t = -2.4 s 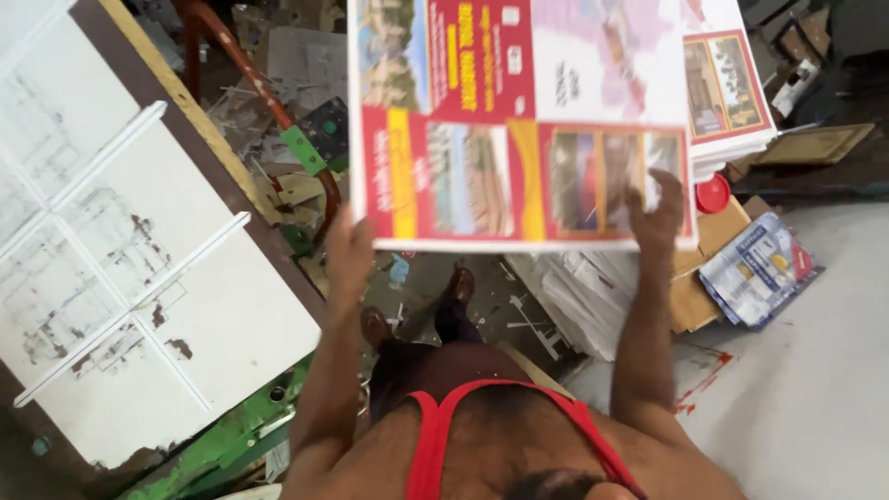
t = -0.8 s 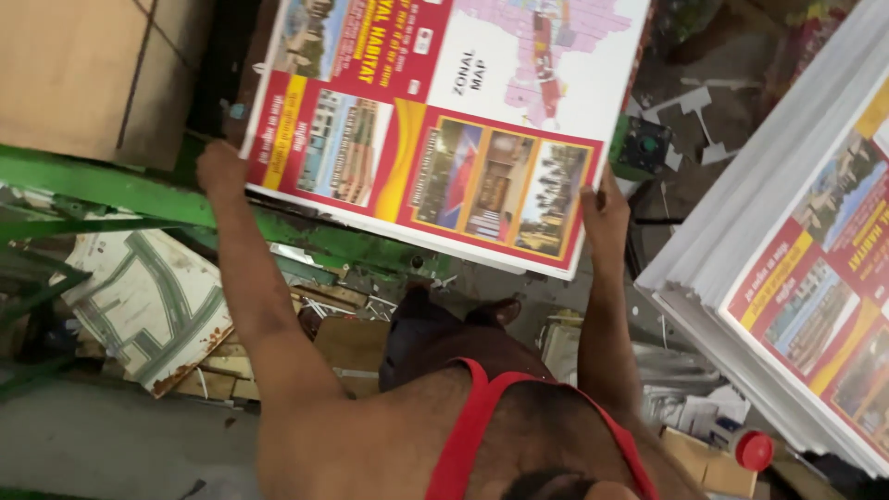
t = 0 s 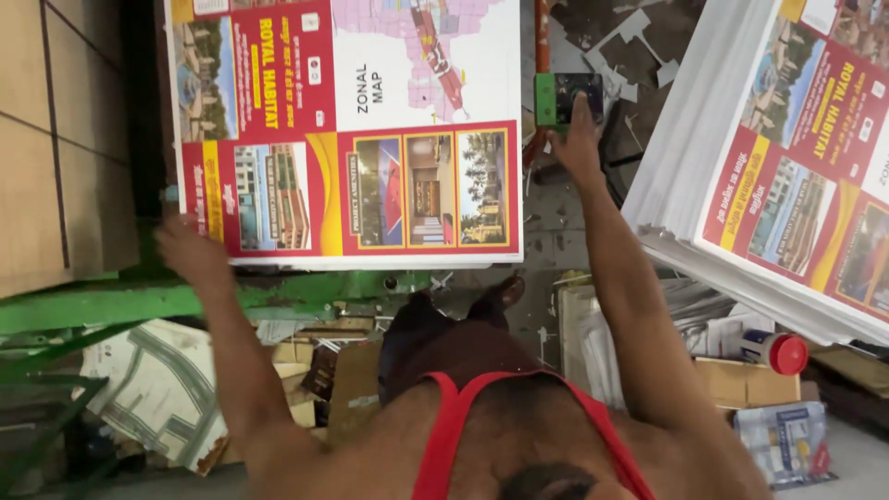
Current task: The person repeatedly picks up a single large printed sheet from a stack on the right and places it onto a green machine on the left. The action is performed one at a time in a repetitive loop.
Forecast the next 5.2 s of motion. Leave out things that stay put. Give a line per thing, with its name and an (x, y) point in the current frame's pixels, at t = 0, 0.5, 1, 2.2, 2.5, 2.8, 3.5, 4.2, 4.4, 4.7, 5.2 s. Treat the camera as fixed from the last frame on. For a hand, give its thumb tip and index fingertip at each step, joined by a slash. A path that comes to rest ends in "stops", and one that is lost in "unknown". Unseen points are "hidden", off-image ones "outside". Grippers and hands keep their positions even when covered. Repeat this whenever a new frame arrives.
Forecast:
large printed brochure sheet: (344, 104) (329, 108) hidden hidden (436, 110) (436, 110) (436, 110) hidden hidden hidden hidden
large printed brochure sheet: (813, 167) (813, 167) (813, 167) (853, 249) (861, 249) outside (770, 221) (618, 174) (471, 135) (339, 105) (322, 91)
left hand: (207, 234)/(189, 219) (301, 260)/(257, 251) (516, 257)/(524, 252) (666, 231)/(673, 236) (700, 211)/(704, 219) (756, 202)/(750, 192) (579, 220)/(566, 179) (339, 191)/(343, 158) (232, 215)/(227, 184) (190, 231)/(175, 216) (167, 211)/(156, 209)
right hand: (551, 130)/(580, 91) (559, 144)/(578, 107) (707, 224)/(738, 217) (686, 206)/(696, 198) (687, 206)/(701, 197) (783, 192)/(762, 186) (779, 355)/(798, 361) (711, 297)/(723, 279) (635, 219)/(669, 185) (521, 138)/(538, 89) (484, 102)/(492, 59)

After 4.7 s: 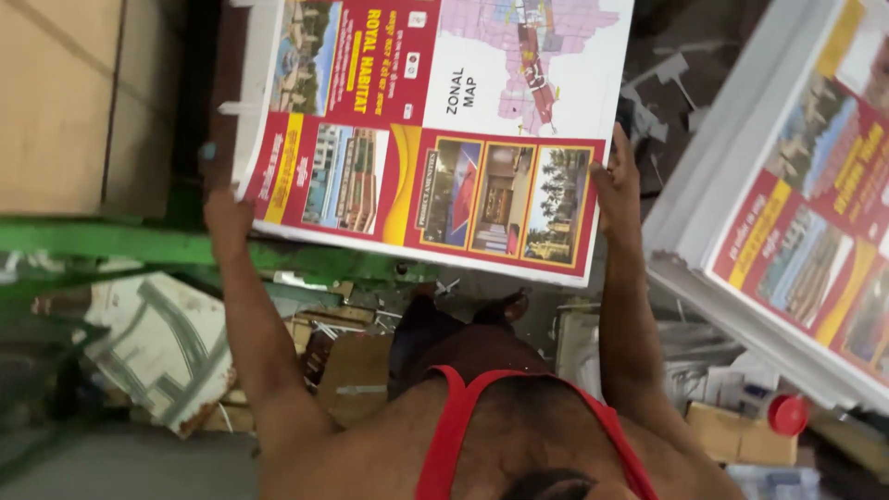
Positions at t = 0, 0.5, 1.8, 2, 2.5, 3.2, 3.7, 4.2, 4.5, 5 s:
large printed brochure sheet: (431, 104) (415, 91) (400, 90) (407, 89) hidden hidden hidden (604, 156) stops
large printed brochure sheet: (820, 222) (820, 222) (820, 222) (820, 222) (820, 222) (829, 340) (850, 345) (869, 340) (869, 329) outside
left hand: (250, 199)/(238, 182) (230, 177)/(220, 173) (318, 230)/(274, 224) (386, 216)/(368, 187) (591, 313)/(597, 309) (681, 313)/(686, 313) (756, 290)/(753, 300) (748, 287)/(747, 294) (744, 289)/(743, 278) (784, 265)/(774, 282)
right hand: (588, 164)/(612, 121) (558, 125)/(572, 88) (587, 162)/(606, 145) (586, 163)/(602, 143) (760, 280)/(789, 277) (728, 279)/(748, 278) (754, 287)/(761, 281) (770, 280)/(772, 273) (766, 275)/(772, 256) (780, 266)/(773, 258)

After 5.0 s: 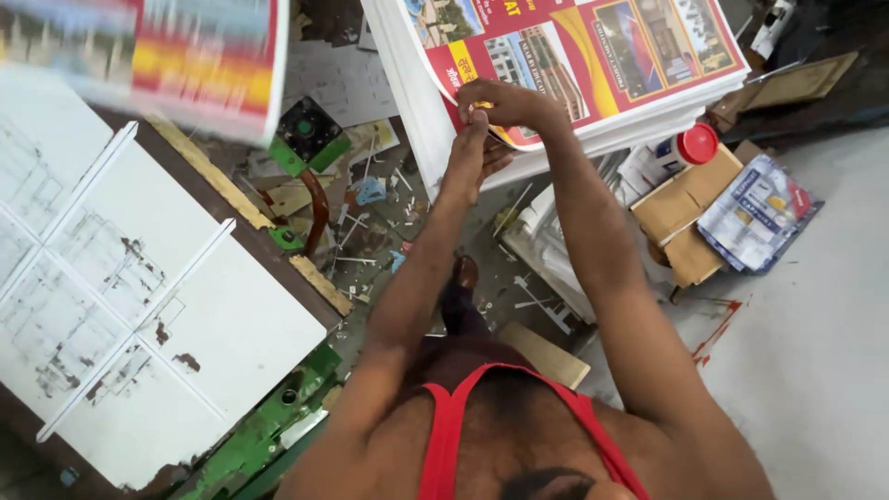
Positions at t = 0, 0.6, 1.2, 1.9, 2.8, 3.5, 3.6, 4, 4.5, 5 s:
large printed brochure sheet: (576, 56) (574, 52) (412, 178) (103, 375) (129, 302) (88, 351) (70, 373) (46, 437) stops
large printed brochure sheet: hidden (409, 155) (409, 155) (409, 155) (409, 155) (409, 155) (409, 155) (409, 155) (409, 155) (591, 167)
left hand: (476, 114)/(497, 125) (505, 106)/(511, 95) (251, 310)/(234, 273) outside outside (200, 473)/(164, 493) (184, 462)/(147, 473) (369, 414)/(391, 395) (436, 257)/(445, 252) (499, 207)/(499, 182)
right hand: (473, 119)/(464, 118) (512, 81)/(505, 62) (619, 206)/(633, 192) (306, 280)/(285, 242) (297, 210)/(291, 179) (313, 207)/(299, 164) (310, 206)/(291, 166) (496, 160)/(509, 136) (493, 176)/(514, 160) (484, 179)/(488, 160)

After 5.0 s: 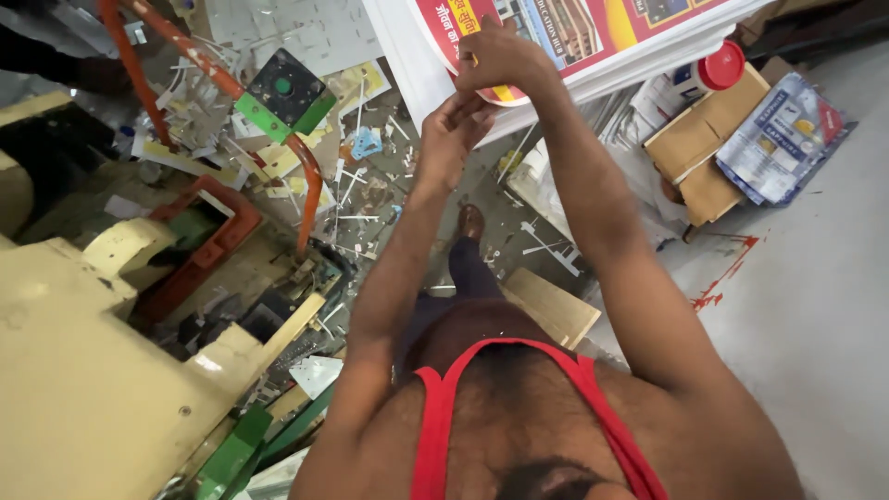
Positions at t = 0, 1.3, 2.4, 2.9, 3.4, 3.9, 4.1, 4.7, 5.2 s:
large printed brochure sheet: (576, 35) (448, 79) (98, 314) (106, 309) (125, 300) (74, 347) stops
large printed brochure sheet: hidden (347, 92) (347, 92) (347, 92) (347, 92) (347, 92) (347, 92) (347, 92) (505, 91)
left hand: (482, 116)/(480, 87) (406, 275)/(326, 238) (148, 449)/(130, 450) (157, 439)/(127, 462) (155, 449)/(113, 465) (324, 365)/(326, 350) (383, 318)/(392, 303) (433, 191)/(442, 183) (409, 179)/(415, 172)
right hand: (465, 86)/(469, 64) (690, 103)/(705, 94) (246, 223)/(215, 176) (226, 219)/(202, 203) (278, 160)/(258, 126) (314, 176)/(291, 150) (368, 155)/(348, 124) (467, 126)/(464, 100) (449, 137)/(426, 133)

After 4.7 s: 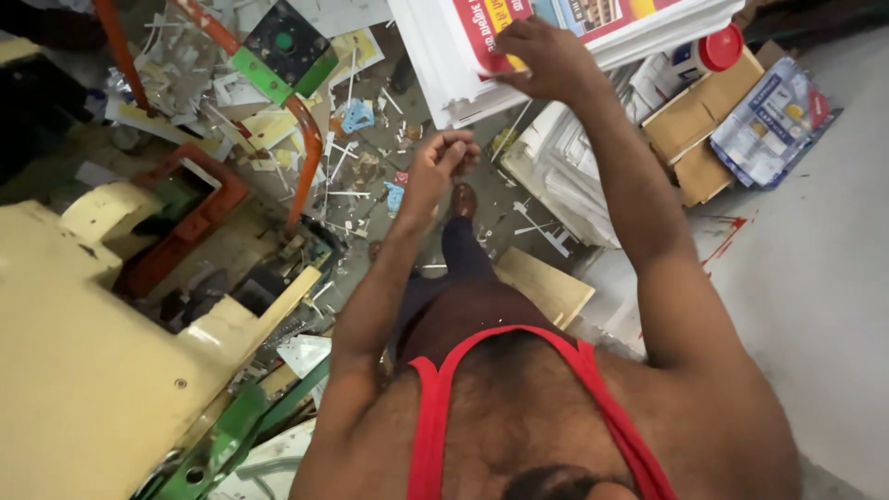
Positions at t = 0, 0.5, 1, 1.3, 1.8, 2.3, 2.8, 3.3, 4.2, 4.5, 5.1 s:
large printed brochure sheet: (583, 21) (570, 12) (577, 12) (585, 13) (587, 9) (584, 15) (587, 6) (599, 1) (591, 2) stops
left hand: (461, 146)/(470, 138) (435, 132)/(442, 125) (432, 127)/(440, 121) (452, 116)/(459, 100) (458, 112)/(462, 94) (468, 100)/(465, 86) (457, 103)/(441, 92) (444, 82)/(462, 73) (400, 79)/(457, 72) (408, 81)/(456, 85) (412, 82)/(459, 83)
right hand: (500, 76)/(500, 47) (483, 85)/(460, 80) (471, 107)/(453, 81) (476, 99)/(456, 78) (477, 102)/(461, 69) (480, 99)/(458, 71) (476, 80)/(470, 62) (477, 76)/(478, 65) (471, 100)/(445, 89) (464, 122)/(447, 89) (464, 102)/(449, 80)

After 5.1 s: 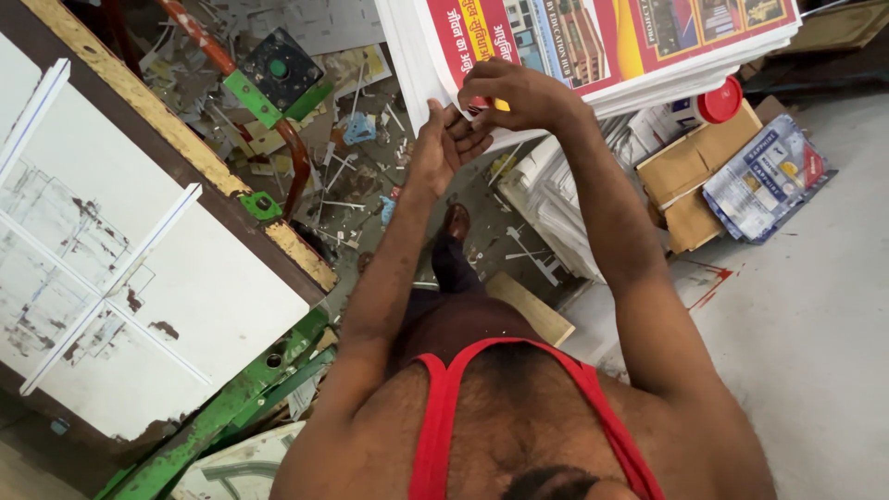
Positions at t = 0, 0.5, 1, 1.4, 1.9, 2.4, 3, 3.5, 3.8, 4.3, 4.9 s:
large printed brochure sheet: (611, 44) (609, 42) (610, 38) (589, 23) (518, 36) (486, 24) (206, 189) (89, 265) (101, 270) (140, 265) (62, 316)
left hand: (429, 101)/(473, 106) (479, 130)/(478, 102) (450, 128)/(437, 105) (498, 100)/(459, 68) (359, 158)/(313, 123) (309, 175)/(268, 130) (67, 395)/(50, 386) (101, 418)/(83, 432) (94, 426)/(79, 440) (107, 424)/(63, 440) (151, 405)/(112, 407)
right hand: (477, 124)/(465, 102) (489, 111)/(464, 102) (478, 100)/(455, 85) (504, 110)/(502, 60) (720, 117)/(753, 98) (683, 162)/(681, 163) (441, 166)/(436, 123) (193, 190)/(152, 156) (211, 177)/(197, 157) (300, 140)/(286, 98) (300, 140)/(281, 95)

